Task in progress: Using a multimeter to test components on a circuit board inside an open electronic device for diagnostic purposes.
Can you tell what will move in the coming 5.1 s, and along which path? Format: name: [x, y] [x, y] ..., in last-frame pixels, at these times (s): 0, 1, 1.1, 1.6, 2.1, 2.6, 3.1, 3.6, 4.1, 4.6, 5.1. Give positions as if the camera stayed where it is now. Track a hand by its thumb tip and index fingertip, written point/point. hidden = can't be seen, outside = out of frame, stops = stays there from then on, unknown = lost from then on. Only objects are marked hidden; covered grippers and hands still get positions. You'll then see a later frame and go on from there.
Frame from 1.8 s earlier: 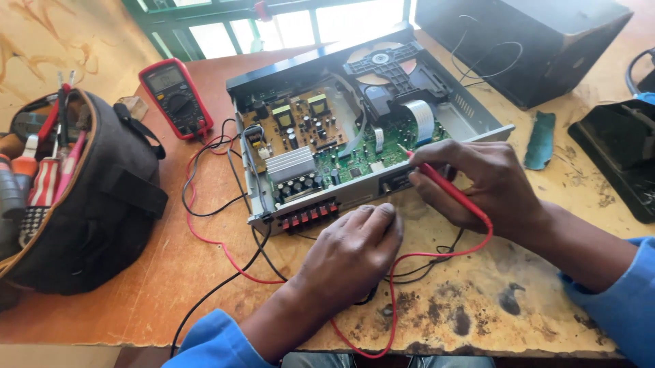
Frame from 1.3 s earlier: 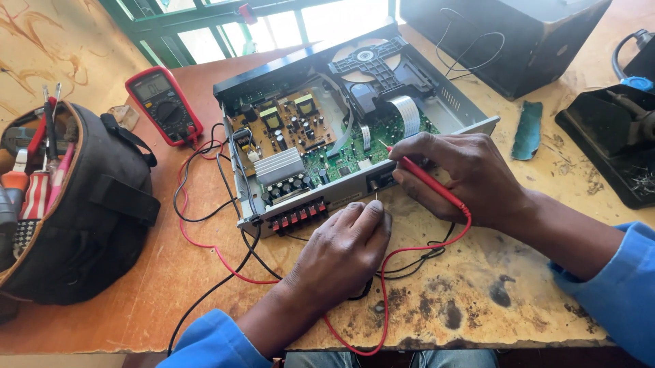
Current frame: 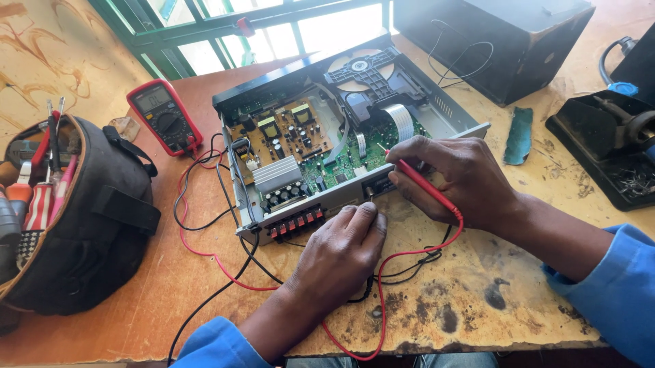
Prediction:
red multimeter probe: [421, 181] [434, 158] [433, 158] [504, 59] [462, 105] [471, 116] [475, 116] [472, 116] [470, 115] [466, 116] [456, 115]
black multimeter probe: [370, 245] [393, 241] [392, 243] [385, 250] [388, 251] [388, 243] stops
left hand: [371, 225]/[379, 214] [382, 215]/[381, 225] [382, 215]/[380, 225] [374, 235]/[373, 241] [383, 238]/[374, 242] [371, 237]/[378, 233] [373, 246]/[382, 232] [376, 240]/[384, 231] [372, 240]/[379, 233] stops
right hand: [390, 176]/[391, 160] [408, 144]/[411, 130] [408, 145]/[410, 133] [475, 60]/[463, 52] [446, 108]/[451, 120] [456, 113]/[462, 123] [463, 111]/[469, 120] [458, 109]/[464, 123] [456, 108]/[458, 123] [455, 109]/[458, 121] [443, 115]/[445, 125]

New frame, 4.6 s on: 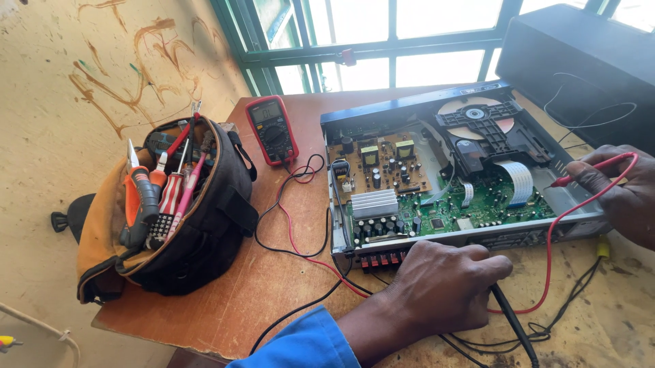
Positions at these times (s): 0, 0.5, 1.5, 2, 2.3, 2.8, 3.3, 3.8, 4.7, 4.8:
red multimeter probe: [584, 172] [586, 171] [586, 160] [580, 163] [583, 149] [574, 142] stops
right hand: [574, 163]/[572, 176] [572, 169]/[568, 179] [586, 158]/[581, 158] [584, 159]/[578, 159] [589, 145]/[579, 159] [574, 137]/[569, 153] [569, 140]/[565, 151] [581, 139]/[574, 148] [575, 141]/[572, 149] [579, 144]/[571, 147]

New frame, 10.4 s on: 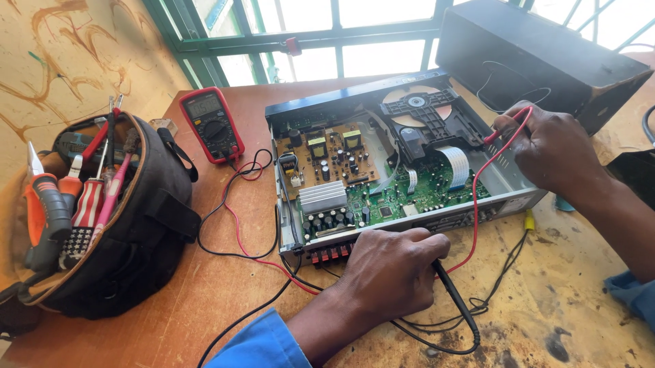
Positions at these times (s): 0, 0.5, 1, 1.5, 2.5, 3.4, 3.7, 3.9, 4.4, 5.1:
right hand: [508, 126]/[501, 131] [500, 122]/[502, 130] [500, 123]/[500, 131] [499, 122]/[501, 133] [499, 122]/[499, 132] [499, 121]/[502, 131] [499, 125]/[500, 132] [499, 127]/[497, 133] [495, 124]/[497, 132] [489, 125]/[505, 137]

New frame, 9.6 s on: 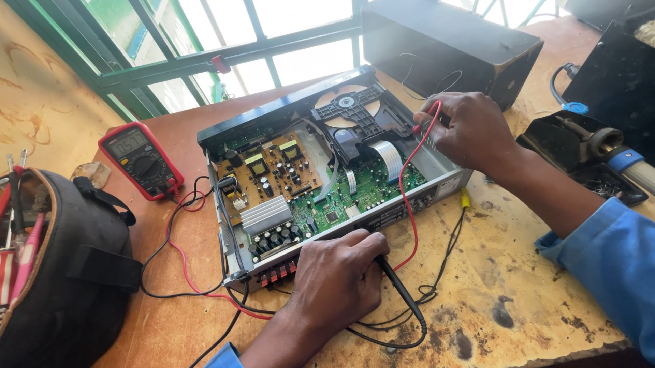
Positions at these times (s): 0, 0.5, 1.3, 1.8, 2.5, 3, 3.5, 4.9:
black multimeter probe: [387, 269] [388, 270] [388, 270] [419, 288] [408, 249] [402, 254] [407, 254] [411, 253]
left hand: [370, 266]/[378, 261] [369, 266]/[377, 262] [369, 266]/[379, 260] [429, 270]/[430, 254] [419, 233]/[421, 214] [417, 234]/[414, 215] [409, 225]/[411, 214] [407, 225]/[412, 214]
right hand: [417, 118]/[416, 129] [418, 118]/[417, 130] [417, 119]/[417, 124] [415, 118]/[419, 123] [416, 117]/[419, 122] [418, 120]/[417, 127] [435, 124]/[423, 121] [427, 116]/[429, 123]

